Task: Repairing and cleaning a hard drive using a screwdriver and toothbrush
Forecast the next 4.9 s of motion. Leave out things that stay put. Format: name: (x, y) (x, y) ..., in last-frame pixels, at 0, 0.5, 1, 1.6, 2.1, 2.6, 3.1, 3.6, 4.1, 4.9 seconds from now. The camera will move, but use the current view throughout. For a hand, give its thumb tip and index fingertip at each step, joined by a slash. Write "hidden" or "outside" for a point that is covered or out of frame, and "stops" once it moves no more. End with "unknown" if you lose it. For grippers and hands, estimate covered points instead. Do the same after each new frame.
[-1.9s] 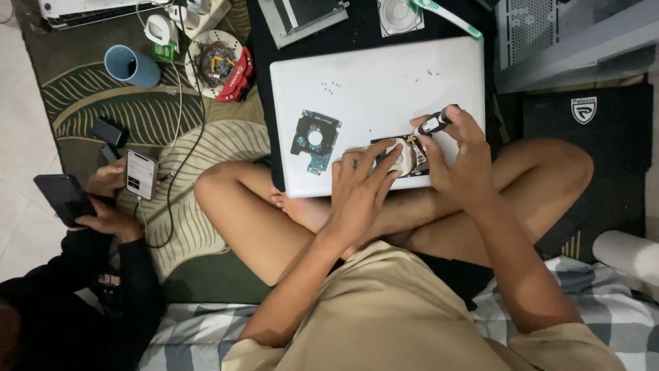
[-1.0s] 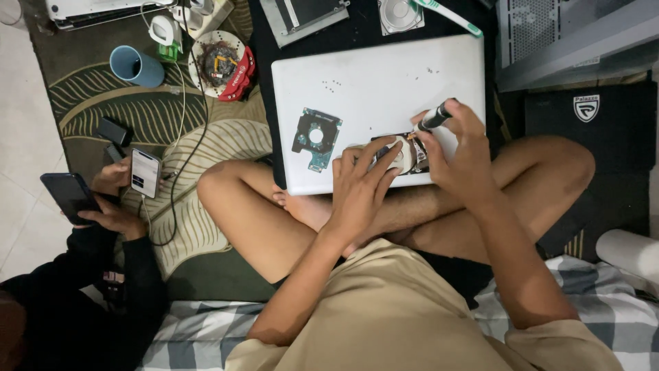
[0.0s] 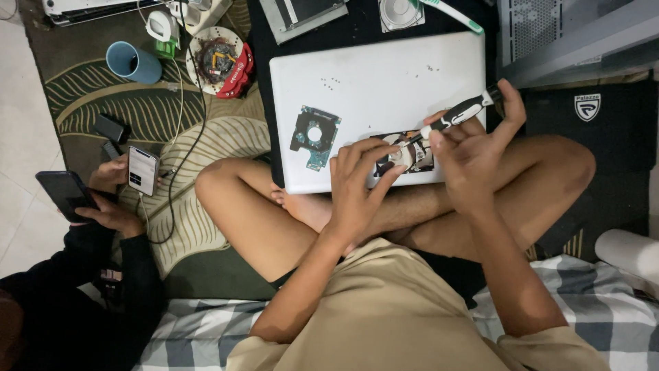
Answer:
black and white screwdriver: (456, 114) (473, 110) (478, 109) (475, 109) (487, 171) (465, 205) (448, 222) (465, 209) (478, 130) (455, 128)
left hand: (405, 170)/(399, 146) (386, 151)/(383, 140) (371, 127)/(370, 113) (365, 131)/(365, 125) (372, 172)/(370, 144) (380, 181)/(378, 161) (385, 177)/(380, 163) (384, 178)/(392, 155) (412, 153)/(408, 128) (410, 155)/(407, 130)
right hand: (435, 132)/(510, 84) (452, 128)/(525, 86) (455, 128)/(525, 85) (453, 126)/(521, 85) (454, 173)/(554, 166) (515, 226)/(437, 196) (426, 209)/(433, 191) (510, 232)/(444, 186) (456, 139)/(524, 118) (436, 135)/(494, 111)

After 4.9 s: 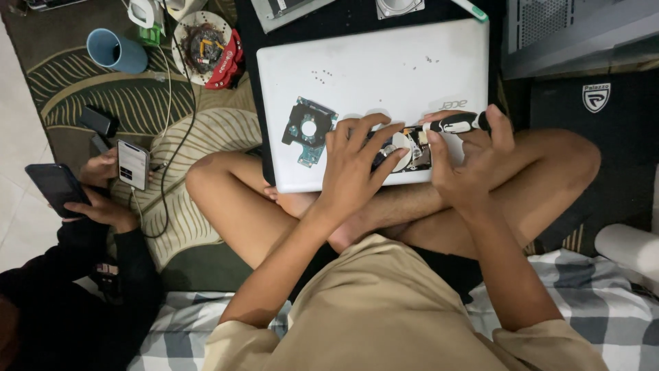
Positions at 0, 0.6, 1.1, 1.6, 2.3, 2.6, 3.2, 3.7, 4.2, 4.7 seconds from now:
black and white screwdriver: (453, 124) (431, 131) (415, 127) (420, 124) (420, 126) (419, 127) (428, 120) (427, 122) (426, 121) (472, 111)
left hand: (406, 152)/(403, 126) (405, 152)/(402, 129) (403, 152)/(399, 129) (417, 173)/(404, 127) stops
right hand: (434, 131)/(494, 106) (416, 140)/(451, 110) (400, 140)/(417, 113) (410, 133)/(425, 105) (399, 140)/(425, 105) (399, 137)/(423, 105) (407, 133)/(443, 94) (407, 137)/(428, 104) (409, 131)/(439, 99) (445, 121)/(521, 93)

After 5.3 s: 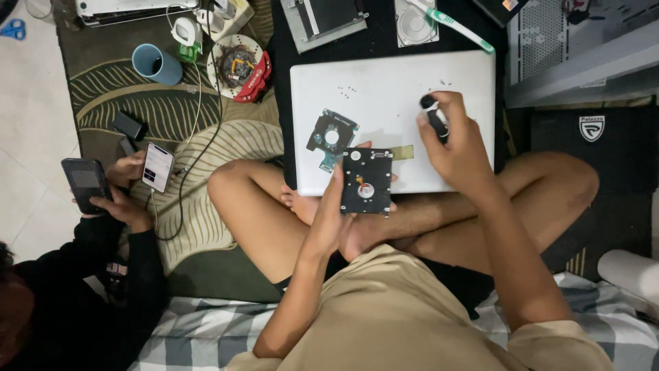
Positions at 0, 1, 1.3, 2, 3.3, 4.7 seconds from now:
opened hard drive: (367, 180) (369, 175) (364, 177) (389, 194) (400, 203) (390, 179)
black and white screwdriver: (436, 117) (423, 174) (436, 180) (486, 193) (487, 222) (487, 171)
left hand: (346, 157)/(360, 137) (389, 185)/(385, 167) (397, 185)/(392, 177) (383, 187)/(392, 186) (402, 202)/(407, 202) (398, 189)/(355, 137)
right hand: (420, 120)/(427, 99) (395, 183)/(394, 177) (402, 188)/(391, 183) (463, 207)/(472, 178) (533, 252)/(442, 209) (472, 173)/(550, 164)

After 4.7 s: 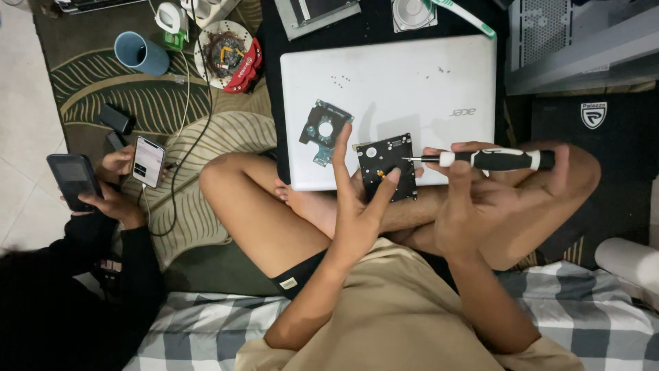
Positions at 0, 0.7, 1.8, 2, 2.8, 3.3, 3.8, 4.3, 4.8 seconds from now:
black and white screwdriver: (489, 160) (461, 170) (441, 187) (444, 195) (434, 197) (432, 190) (429, 182) (424, 175) (422, 181)
left hand: (396, 180)/(350, 125) (398, 182)/(376, 133) (392, 178)/(384, 151) (395, 176)/(391, 166) (401, 174)/(397, 157) (397, 175)/(394, 164) (395, 172)/(393, 161) stops
right hand: (473, 162)/(557, 153) (431, 174)/(468, 154) (419, 184)/(485, 201) (418, 189)/(436, 174) (416, 193)/(460, 202) (412, 187)/(469, 182) (395, 225)/(392, 180) (405, 181)/(432, 170) (389, 182)/(390, 178)

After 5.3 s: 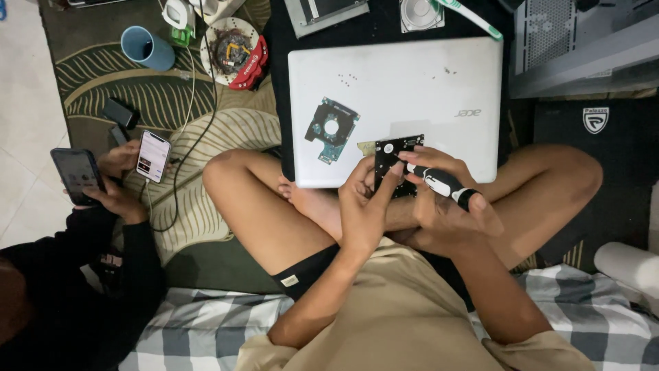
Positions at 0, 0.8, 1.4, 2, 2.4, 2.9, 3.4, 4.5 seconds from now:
opened hard drive: (398, 167) (400, 164) (396, 162) (394, 194) (395, 196) (397, 196) (398, 197) (402, 175)
black and white screwdriver: (438, 182) (505, 173) (418, 204) (460, 231) (463, 235) (465, 234) (467, 232) (438, 222)
left hand: (401, 169)/(399, 156) (398, 168)/(389, 140) (382, 171)/(384, 131) (390, 187)/(389, 147) (391, 195)/(391, 155) (387, 198)/(389, 160) (403, 204)/(403, 161) (395, 181)/(365, 151)
right hand: (422, 167)/(416, 174) (474, 169)/(579, 145) (400, 179)/(411, 176) (431, 202)/(441, 188) (430, 208)/(442, 197) (435, 205)/(442, 196) (442, 204)/(445, 198) (416, 201)/(427, 198)

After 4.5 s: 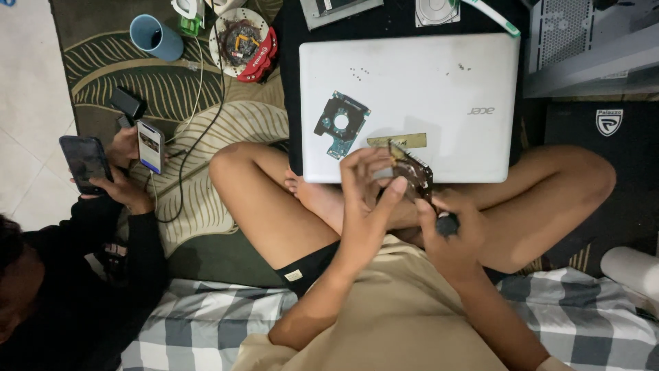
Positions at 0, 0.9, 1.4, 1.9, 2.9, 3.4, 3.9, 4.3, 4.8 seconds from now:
opened hard drive: (411, 173) (406, 141) (406, 139) (404, 139) (400, 141) (407, 138) (404, 138) (405, 160) (394, 170)
black and white screwdriver: (445, 222) (484, 100) (468, 112) (464, 112) (442, 124) (480, 132) (444, 178) (429, 205) (446, 220)
left hand: (404, 180)/(375, 148) (408, 140)/(411, 129) (411, 138)/(408, 126) (411, 136)/(407, 126) (407, 138)/(406, 127) (412, 135)/(409, 126) (395, 130)/(400, 128) (394, 163)/(391, 121) (396, 195)/(388, 149)
right hand: (423, 200)/(435, 198) (464, 113)/(532, 74) (437, 117)/(512, 93) (432, 116)/(505, 92) (426, 127)/(469, 112) (459, 138)/(526, 127) (417, 172)/(434, 147) (421, 178)/(420, 169) (420, 200)/(427, 185)

